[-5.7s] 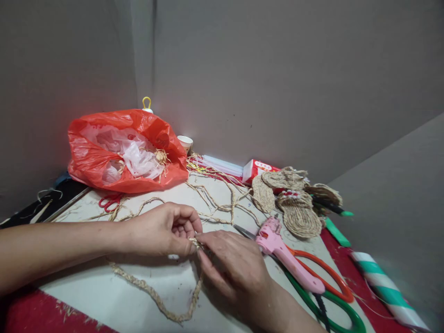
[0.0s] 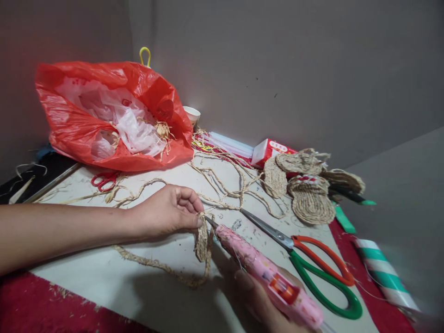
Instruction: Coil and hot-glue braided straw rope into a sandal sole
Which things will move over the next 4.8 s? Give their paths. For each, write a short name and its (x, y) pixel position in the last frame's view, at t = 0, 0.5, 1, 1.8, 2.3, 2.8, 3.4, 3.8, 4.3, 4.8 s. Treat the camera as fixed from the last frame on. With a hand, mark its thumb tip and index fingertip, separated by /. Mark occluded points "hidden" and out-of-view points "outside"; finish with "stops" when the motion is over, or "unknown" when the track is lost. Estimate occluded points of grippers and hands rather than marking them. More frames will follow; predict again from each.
partly coiled straw sole with braided tail: (202, 239) (204, 235) (206, 231) (206, 224) (203, 205) (205, 236) (199, 238) (203, 245) (203, 244) (203, 237)
pink hot glue gun: (264, 274) (266, 275) (268, 276) (270, 277) (295, 280) (318, 283) stops
left hand: (206, 227)/(201, 216) (206, 222)/(200, 211) (206, 217)/(199, 207) (205, 211)/(198, 200) (201, 192)/(192, 183) (209, 225)/(202, 208) (202, 234)/(203, 219) (208, 229)/(204, 219) (205, 219)/(201, 217) (200, 220)/(200, 219)

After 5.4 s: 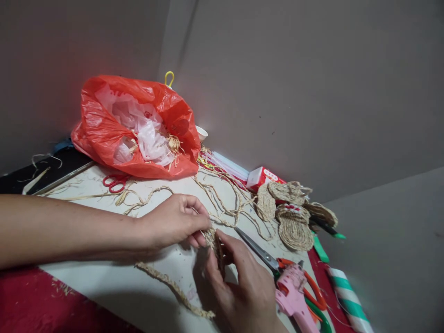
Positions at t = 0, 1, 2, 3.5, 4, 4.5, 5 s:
partly coiled straw sole with braided tail: (214, 246) (218, 253) (228, 256) (221, 256) (220, 257) (217, 248) (221, 247)
left hand: (209, 226)/(208, 223) (215, 254)/(219, 244) (227, 263)/(225, 232) (223, 249)/(213, 242) (227, 252)/(221, 241) (223, 242)/(215, 235) (227, 233)/(218, 232)
right hand: (214, 252)/(214, 234) (218, 258)/(219, 244) (228, 258)/(230, 246) (241, 282)/(236, 255) (236, 283)/(235, 257) (219, 265)/(219, 245) (226, 263)/(228, 246)

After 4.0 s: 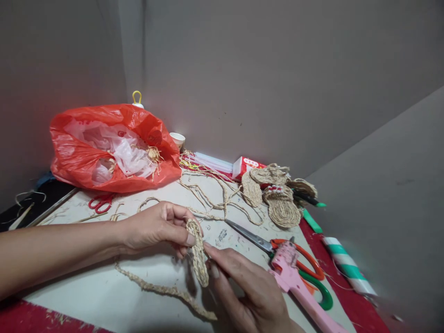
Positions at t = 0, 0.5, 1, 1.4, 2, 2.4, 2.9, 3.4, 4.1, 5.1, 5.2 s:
partly coiled straw sole with braided tail: (198, 252) (197, 245) (201, 243) (203, 240) (205, 242) (211, 251) (210, 258) (212, 259) (210, 266) (207, 256) (207, 255)
left hand: (201, 245)/(199, 237) (198, 237)/(193, 232) (202, 228)/(197, 229) (201, 223)/(202, 221) (197, 239)/(202, 232) (202, 248)/(203, 240) (204, 253)/(208, 243) (203, 251)/(200, 245) (203, 269)/(205, 260) (199, 260)/(205, 248) (200, 262)/(206, 248)
right hand: (219, 273)/(205, 248) (203, 260)/(198, 241) (209, 256)/(207, 240) (211, 251)/(208, 243) (213, 249)/(206, 238) (210, 262)/(206, 244) (213, 263)/(211, 256) (214, 262)/(213, 255) (213, 268)/(212, 261) (214, 262)/(211, 254) (214, 261)/(211, 252)

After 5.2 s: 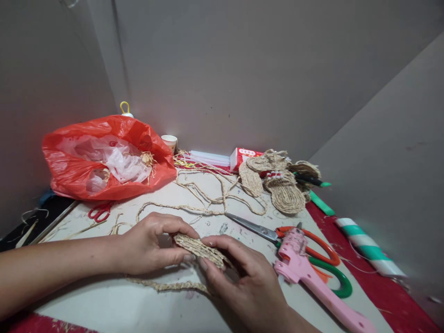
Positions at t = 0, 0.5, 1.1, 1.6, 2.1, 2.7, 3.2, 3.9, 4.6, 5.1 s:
partly coiled straw sole with braided tail: (199, 251) (202, 248) (215, 233) (216, 232) (213, 270) (216, 265) (212, 258) (205, 283) (206, 286) (211, 260)
left hand: (192, 259)/(198, 244) (195, 247)/(196, 233) (186, 216)/(177, 236) (203, 229)/(190, 241) (217, 268)/(203, 272) (211, 267)/(196, 264) (214, 277)/(210, 249) (200, 297)/(201, 284) (203, 298)/(197, 289) (204, 271)/(206, 263)
right hand: (207, 256)/(203, 247) (204, 256)/(202, 247) (212, 237)/(216, 230) (214, 236)/(213, 228) (210, 275)/(207, 259) (219, 271)/(217, 266) (221, 269)/(222, 265) (211, 287)/(214, 288) (216, 284)/(214, 296) (216, 266)/(212, 267)

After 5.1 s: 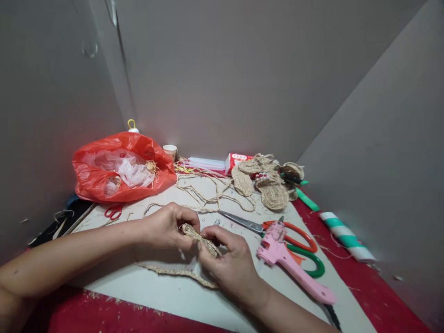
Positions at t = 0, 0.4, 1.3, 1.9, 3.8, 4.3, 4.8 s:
partly coiled straw sole with braided tail: (200, 240) (206, 233) (202, 221) (195, 218) (188, 216) (190, 213) (191, 218)
pink hot glue gun: (287, 260) (287, 260) (287, 260) (287, 260) hidden hidden (255, 264)
left hand: (195, 247)/(196, 242) (197, 241)/(210, 216) (199, 223)/(202, 217) (193, 216)/(195, 214) (192, 214)/(188, 217) (194, 211)/(190, 213) (196, 217)/(193, 218)
right hand: (204, 243)/(200, 244) (210, 235)/(207, 234) (211, 234)/(208, 218) (201, 227)/(199, 225) unknown

